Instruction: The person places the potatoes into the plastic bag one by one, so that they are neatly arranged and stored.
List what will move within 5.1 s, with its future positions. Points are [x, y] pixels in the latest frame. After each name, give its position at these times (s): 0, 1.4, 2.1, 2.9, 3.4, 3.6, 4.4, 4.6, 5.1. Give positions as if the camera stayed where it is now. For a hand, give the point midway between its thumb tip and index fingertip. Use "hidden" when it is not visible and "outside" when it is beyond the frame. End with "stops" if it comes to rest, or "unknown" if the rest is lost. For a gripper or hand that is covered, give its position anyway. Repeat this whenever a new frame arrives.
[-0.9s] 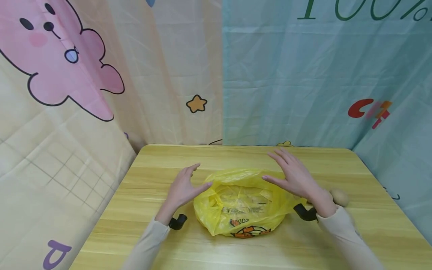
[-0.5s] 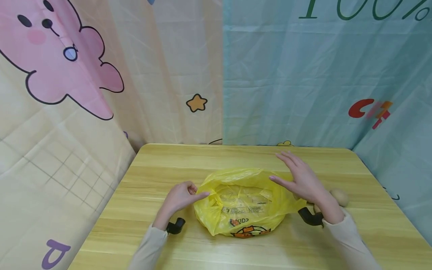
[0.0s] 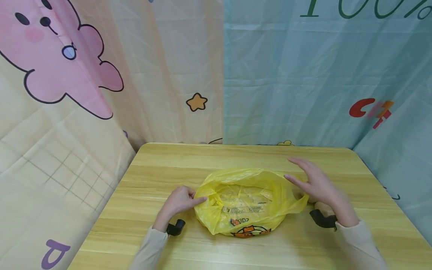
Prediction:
small brown potato: hidden [313, 194] [312, 195] [312, 194] [311, 193] [312, 192] [315, 187] [317, 185] [318, 179]
right hand: [287, 169] [307, 192] [307, 200] [306, 199] [305, 196] [306, 195] [311, 188] [313, 186] [313, 180]

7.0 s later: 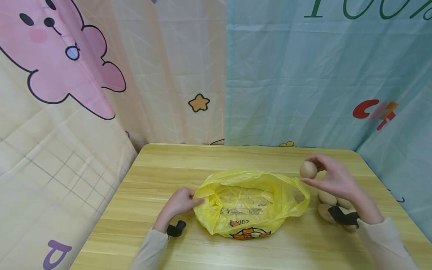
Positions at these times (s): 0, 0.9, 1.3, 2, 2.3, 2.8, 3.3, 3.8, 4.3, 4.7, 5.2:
small brown potato: [308, 170] [290, 174] [275, 176] [261, 180] [256, 183] [248, 187] [242, 191] [236, 191] [234, 194] stops
right hand: [303, 172] [286, 178] [272, 179] [257, 184] [253, 187] [245, 190] [238, 194] [233, 193] stops

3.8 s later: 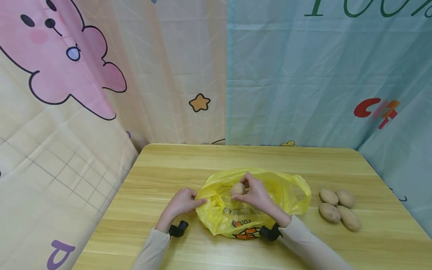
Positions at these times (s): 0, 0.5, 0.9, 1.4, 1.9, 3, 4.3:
right hand: [235, 193] [232, 195] [232, 195] [232, 195] [235, 197] [237, 198] [244, 196]

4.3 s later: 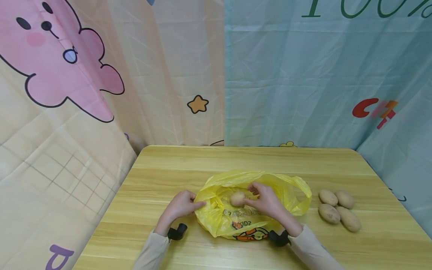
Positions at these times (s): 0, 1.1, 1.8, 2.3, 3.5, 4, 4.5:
right hand: [243, 197] [267, 181] [295, 168] [306, 170] [314, 186] [316, 191] [316, 194]

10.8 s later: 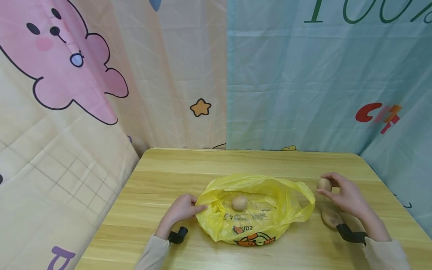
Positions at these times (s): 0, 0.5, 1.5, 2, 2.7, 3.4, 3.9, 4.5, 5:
small brown potato: [324, 184] [324, 179] [315, 178] [305, 180] [286, 184] [270, 188] [261, 195] [257, 199] [256, 201]
right hand: [320, 186] [322, 181] [314, 183] [303, 186] [284, 188] [267, 192] [257, 198] [253, 204] [251, 205]

